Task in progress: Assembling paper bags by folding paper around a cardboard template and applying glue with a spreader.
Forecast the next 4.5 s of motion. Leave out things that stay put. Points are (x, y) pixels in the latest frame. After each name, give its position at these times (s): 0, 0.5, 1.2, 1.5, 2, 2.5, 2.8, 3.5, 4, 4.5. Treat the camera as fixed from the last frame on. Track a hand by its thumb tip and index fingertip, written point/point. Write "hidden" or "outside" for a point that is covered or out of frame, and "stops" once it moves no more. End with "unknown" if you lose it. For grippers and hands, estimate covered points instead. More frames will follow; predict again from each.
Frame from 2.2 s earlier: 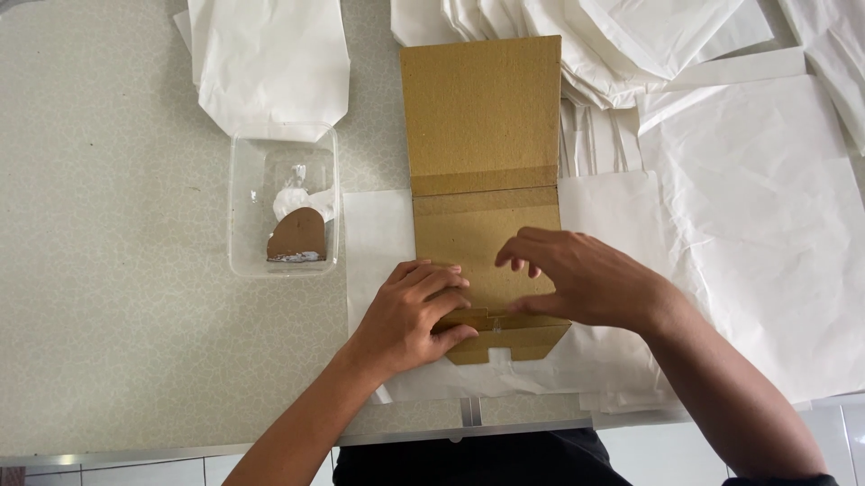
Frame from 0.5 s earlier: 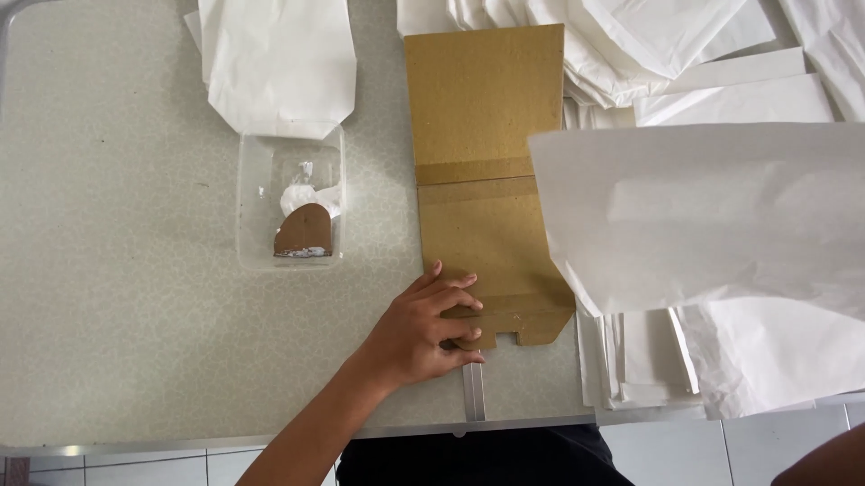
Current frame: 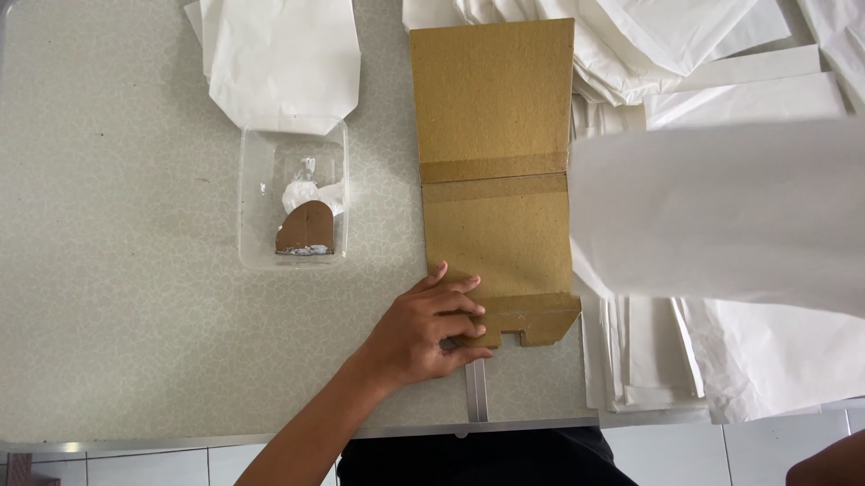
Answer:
brown cardboard template: (495, 181) (426, 171) (490, 110) (489, 66) (495, 161) (486, 162) (481, 194) (485, 196) (479, 209) (478, 213)
white paper sheet: hidden (638, 193) (567, 239) (598, 221) (605, 386) (611, 324) (608, 278) (600, 304) (602, 290) (610, 283)
left hand: (492, 353)/(479, 336) (408, 275)/(440, 261) (401, 282)/(422, 265) (486, 364)/(474, 317) (491, 270)/(486, 272) (507, 289)/(500, 287) (488, 332)/(486, 329) (479, 338)/(487, 333) (484, 379)/(477, 354) (448, 297)/(455, 241)

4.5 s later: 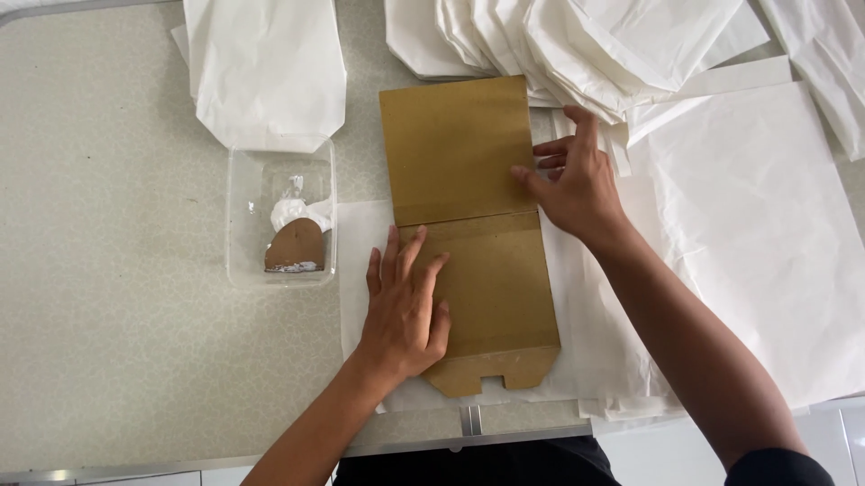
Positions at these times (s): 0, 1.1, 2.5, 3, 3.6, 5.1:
brown cardboard template: (468, 227) (485, 209) (484, 210) (477, 194) stops
white paper sheet: (581, 304) (581, 304) (581, 304) (531, 280) (516, 227) (534, 352)
left hand: (440, 311)/(445, 255) (467, 300)/(421, 239) (469, 300)/(440, 242) (467, 302)/(439, 242) (468, 302)/(441, 239) (498, 302)/(501, 243)
right hand: (516, 174)/(564, 113) (582, 189)/(642, 134) (629, 386)/(674, 289) (510, 418)/(506, 374) (484, 331)/(494, 257) (508, 273)/(522, 218)

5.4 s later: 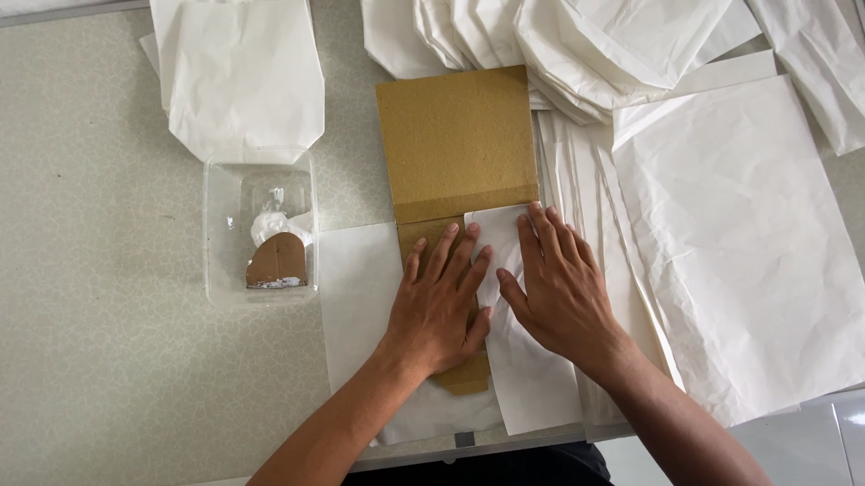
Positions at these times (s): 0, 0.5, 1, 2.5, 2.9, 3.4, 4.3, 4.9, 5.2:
brown cardboard template: (462, 204) (461, 205) (460, 207) (497, 184) (500, 184) (479, 188) (485, 196) (509, 186) (496, 191)
white paper sheet: (522, 364) (515, 309) (518, 303) (535, 315) stops
small cardboard glue spreader: (277, 262) (277, 262) (277, 262) (277, 280) (268, 266) (273, 249) (270, 204) (301, 168) (296, 223)
left hand: (488, 312)/(489, 256) (489, 308)/(487, 249) (489, 311)/(488, 252) (434, 272)/(437, 247) (453, 277)/(451, 258) (481, 295)/(468, 281) (492, 311)/(503, 251) (495, 307)/(491, 268) (492, 302)/(475, 285)
right hand: (500, 276)/(523, 222) (512, 371)/(543, 305) (492, 389)/(507, 332) (298, 259)/(296, 251) (306, 243)/(308, 262) (301, 231)/(290, 222) (281, 200)/(284, 198) (333, 173)/(337, 161) (318, 202)/(313, 227)

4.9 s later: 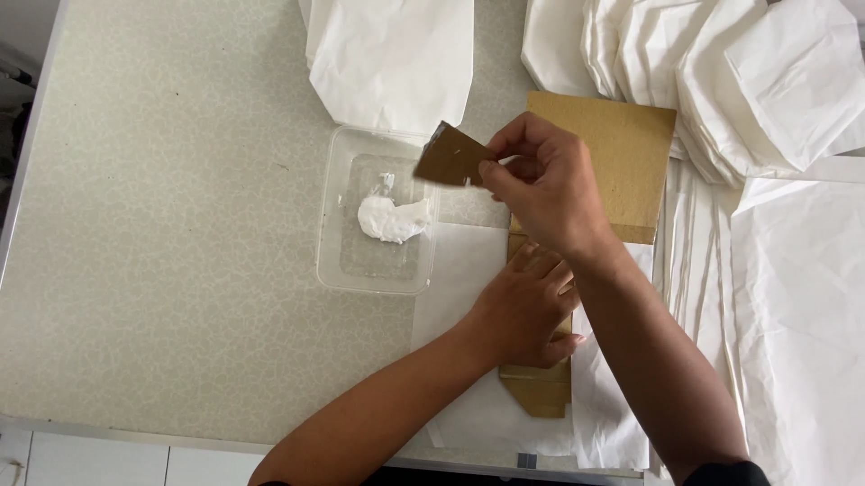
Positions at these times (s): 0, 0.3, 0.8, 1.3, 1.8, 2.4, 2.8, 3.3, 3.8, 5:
brown cardboard template: (619, 223) (608, 225) (601, 227) (553, 223) (579, 229) stops
small cardboard glue spreader: (451, 157) (434, 210) (414, 201) (544, 160) (636, 252) (598, 269) (594, 275) (625, 265) (607, 255) (619, 264)
left hand: (574, 337)/(574, 297) (577, 332)/(557, 310) (575, 340)/(567, 304) (579, 340)/(588, 286) (580, 332)/(586, 282) (586, 328)/(567, 328) stops
right hand: (480, 169)/(487, 159) (460, 194)/(450, 218) (431, 189)/(424, 189) (549, 189)/(559, 168) (658, 271)/(659, 239) (612, 268)/(618, 250) (609, 276)/(614, 263) (639, 268)/(651, 261) (620, 260)/(633, 251) (634, 269)/(647, 260)

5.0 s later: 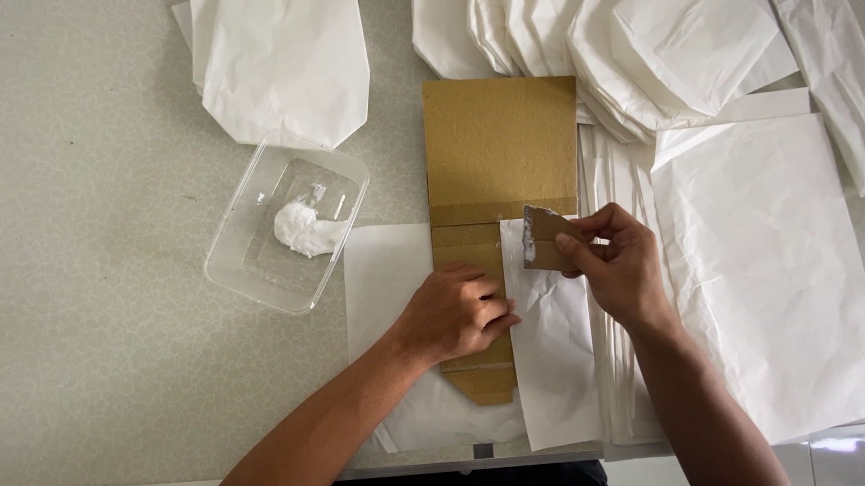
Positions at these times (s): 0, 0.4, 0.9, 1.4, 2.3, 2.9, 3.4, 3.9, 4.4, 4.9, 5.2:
brown cardboard template: (500, 211) (501, 212) (503, 212) (503, 212) (504, 213) (497, 203) (493, 192) stops
white paper sheet: (551, 332) (551, 332) (551, 332) (551, 332) (554, 359) (559, 363) (554, 321) stops
small cardboard glue spreader: (546, 239) (552, 246) (526, 253) (527, 271) (531, 313) (549, 322) (535, 258) (530, 276) (531, 287) (538, 246) (530, 277)
left hand: (517, 312)/(502, 315) (519, 316)/(498, 316) (518, 314)/(493, 318) (496, 271)/(487, 271) (483, 269)/(496, 262) (485, 262)/(494, 260) (483, 252)/(493, 249) stops
right hand: (561, 241)/(574, 230) (569, 245)/(575, 223) (540, 255)/(542, 239) (542, 274)/(546, 264) (538, 313)/(549, 304) (562, 321)/(559, 295) (544, 268)/(548, 279) (550, 275)/(540, 272) (556, 272)/(549, 275) (559, 256)/(562, 218) (546, 287)/(551, 247)

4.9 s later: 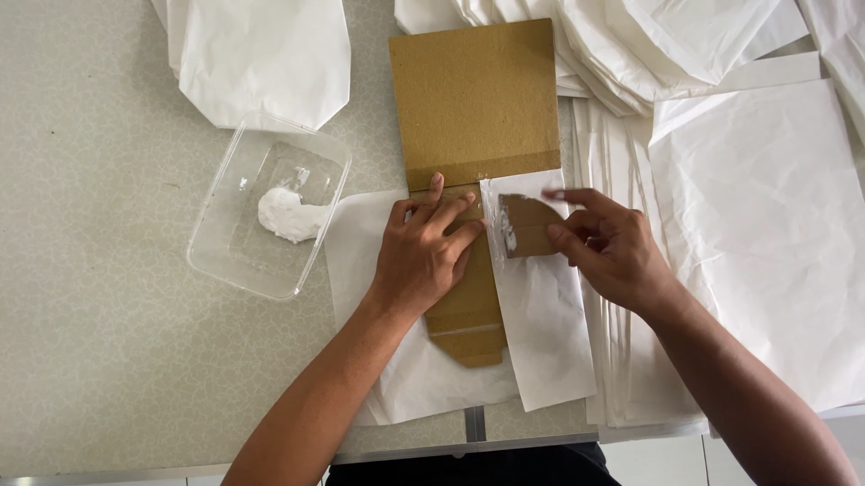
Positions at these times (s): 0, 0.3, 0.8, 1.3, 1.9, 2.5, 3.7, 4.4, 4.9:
brown cardboard template: (481, 170) (481, 171) (481, 169) (481, 170) (480, 171) (481, 171) (480, 171) (484, 144) (486, 143)
white paper sheet: (541, 297) (541, 297) (541, 297) (541, 297) (541, 297) (529, 254) (534, 278) (535, 249) (536, 246)
small cardboard glue spreader: (527, 225) (520, 257) (515, 246) (526, 255) (525, 300) (524, 295) (527, 332) (533, 285) (518, 292)
left hand: (472, 234)/(483, 230) (472, 233)/(480, 229) (471, 234)/(481, 229) (469, 234)/(481, 229) (468, 234)/(480, 227) (469, 231)/(478, 227) (464, 233)/(479, 227) (464, 202)/(478, 199) (464, 203)/(480, 201)
right hand: (548, 235)/(552, 195) (536, 268)/(542, 226) (536, 255)/(545, 218) (544, 268)/(553, 233) (540, 306)/(547, 268) (528, 314)/(540, 293) (537, 341)/(542, 312) (570, 274)/(558, 272) (548, 288)/(542, 293)

